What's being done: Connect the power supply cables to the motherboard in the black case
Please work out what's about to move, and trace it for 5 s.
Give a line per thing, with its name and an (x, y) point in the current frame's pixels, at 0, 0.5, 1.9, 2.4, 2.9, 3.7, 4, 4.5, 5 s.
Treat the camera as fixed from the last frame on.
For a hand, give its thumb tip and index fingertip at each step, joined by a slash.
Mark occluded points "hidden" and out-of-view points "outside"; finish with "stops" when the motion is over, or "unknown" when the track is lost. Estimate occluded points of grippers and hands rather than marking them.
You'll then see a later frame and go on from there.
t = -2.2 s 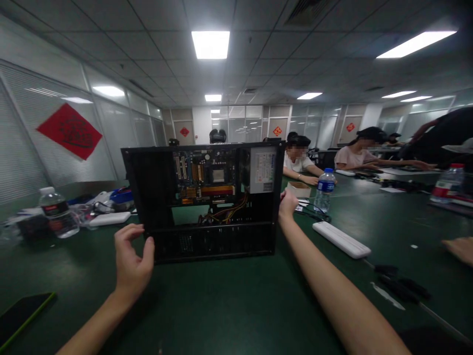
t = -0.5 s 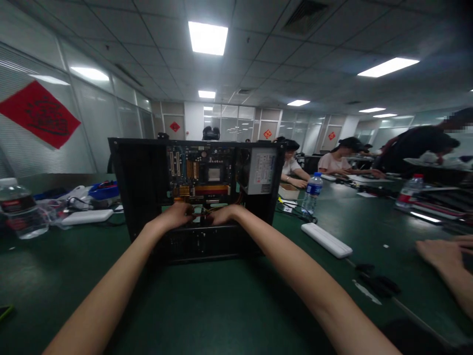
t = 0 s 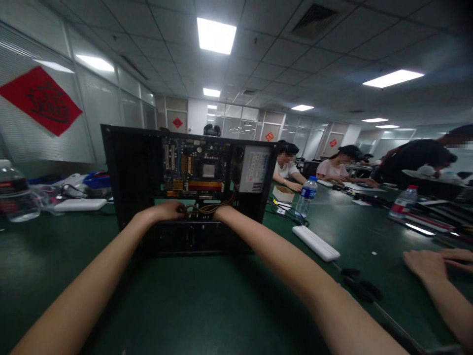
multicolored power cable bundle with connector: (202, 209) (197, 209) (218, 194) (214, 197) (218, 194) (207, 197) (201, 201) stops
left hand: (186, 216)/(186, 214) (184, 215)/(185, 212) (207, 178)/(216, 179) (208, 176)/(216, 174) (213, 174)/(218, 164) (206, 180)/(207, 188) (202, 190)/(205, 197) (200, 203)/(197, 209) (200, 199)/(198, 202)

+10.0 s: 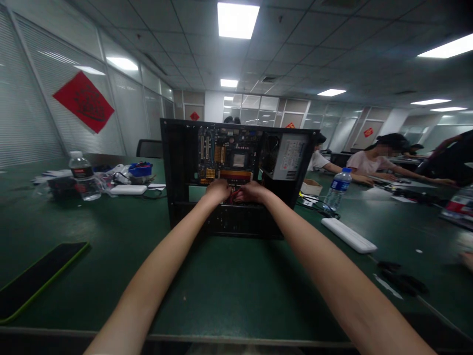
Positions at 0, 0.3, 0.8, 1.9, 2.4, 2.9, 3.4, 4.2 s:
left hand: (232, 189)/(228, 191) (232, 187)/(227, 187) (231, 186)/(226, 187) (218, 210)/(209, 209) (218, 210)/(209, 210) unknown
right hand: (240, 190)/(237, 191) (241, 191)/(237, 196) (242, 186)/(241, 190) (252, 229)/(260, 237) unknown

